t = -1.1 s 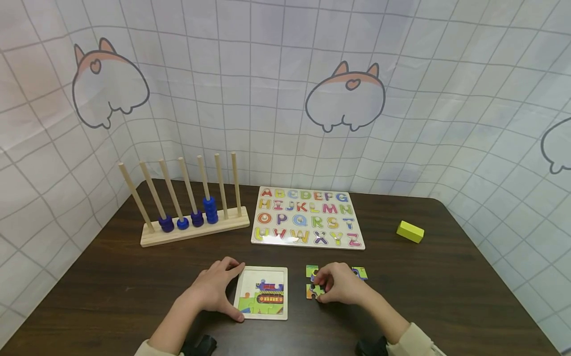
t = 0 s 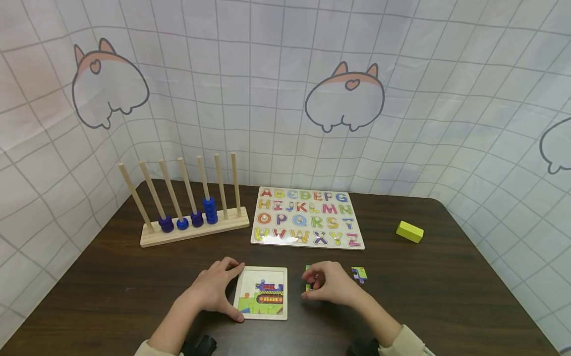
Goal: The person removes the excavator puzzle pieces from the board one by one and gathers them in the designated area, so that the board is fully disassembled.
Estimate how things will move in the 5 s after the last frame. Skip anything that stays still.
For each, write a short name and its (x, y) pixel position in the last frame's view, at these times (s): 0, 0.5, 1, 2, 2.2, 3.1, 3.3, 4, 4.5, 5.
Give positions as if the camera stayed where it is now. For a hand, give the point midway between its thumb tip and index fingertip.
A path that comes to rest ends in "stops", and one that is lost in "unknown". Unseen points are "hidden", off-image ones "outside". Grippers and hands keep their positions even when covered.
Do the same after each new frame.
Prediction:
purple excavator cab jigsaw piece: (263, 291) (263, 291) (263, 291) (264, 290) (264, 290) (263, 289) (263, 289) (273, 286) (291, 284) (314, 287)
right hand: (302, 285) (284, 288) (267, 287) (262, 285) (262, 286) (263, 284) (264, 284) (274, 281) (292, 280) (313, 282)

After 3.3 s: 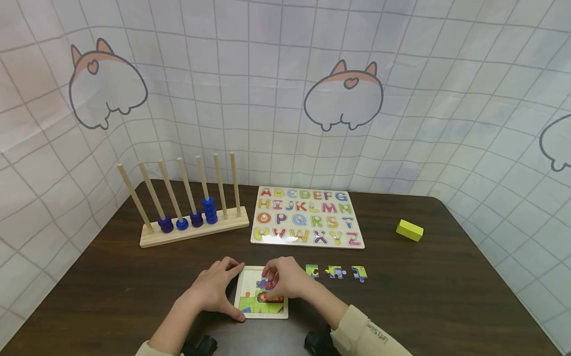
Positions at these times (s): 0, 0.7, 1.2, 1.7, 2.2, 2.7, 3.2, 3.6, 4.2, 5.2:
purple excavator cab jigsaw piece: (263, 289) (273, 286) (291, 284) (314, 287) (332, 292) (338, 291) stops
right hand: (264, 283) (274, 281) (292, 279) (313, 282) (330, 287) (336, 288) (336, 287) (332, 285) (310, 280) (274, 284)

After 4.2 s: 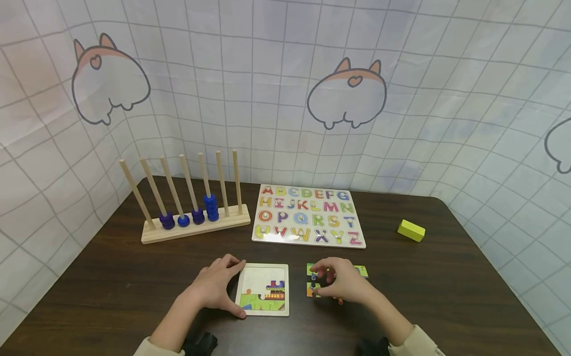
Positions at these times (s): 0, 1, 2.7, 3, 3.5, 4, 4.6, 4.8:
purple excavator rear jigsaw piece: (277, 286) (277, 286) (278, 285) (282, 285) (295, 284) (312, 285) (331, 286) (337, 287)
right hand: (311, 278) (275, 281) (277, 283) (281, 282) (294, 280) (311, 281) (328, 283) (334, 284)

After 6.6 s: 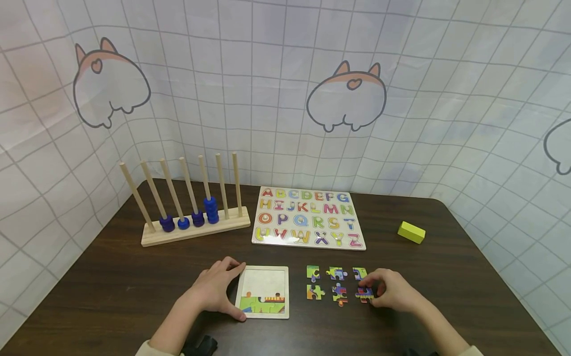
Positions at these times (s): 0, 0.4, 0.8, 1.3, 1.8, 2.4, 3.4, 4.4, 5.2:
right hand: (360, 290) (354, 288) (342, 288) (325, 287) (300, 292) (275, 289) (254, 295) stops

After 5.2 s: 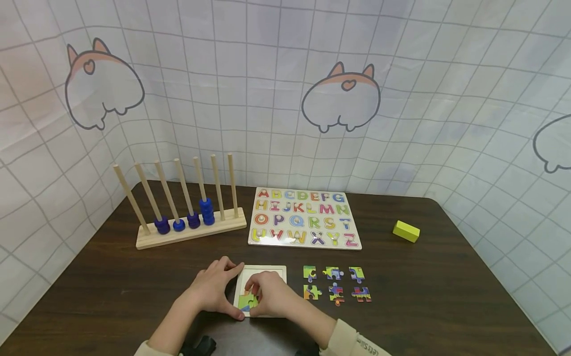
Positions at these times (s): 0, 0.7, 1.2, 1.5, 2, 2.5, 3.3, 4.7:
green and blue corner jigsaw piece: (247, 303) (256, 305) (275, 307) (288, 311) (304, 315) (312, 320) (313, 319) hidden
right hand: (249, 299) (258, 298) (278, 300) (290, 304) (305, 309) (313, 313) (313, 313) (280, 301)

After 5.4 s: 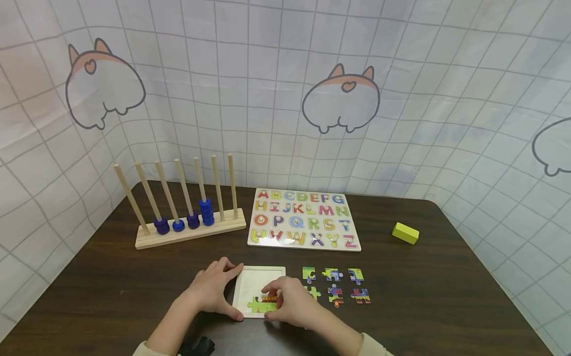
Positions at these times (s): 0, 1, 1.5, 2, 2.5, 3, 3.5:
green jigsaw piece with orange track: (260, 306) (259, 306) (259, 306) (260, 306) (261, 304) (265, 302) (281, 302)
right hand: (264, 301) (264, 303) (264, 304) (267, 299) (268, 298) (272, 296) (288, 297)

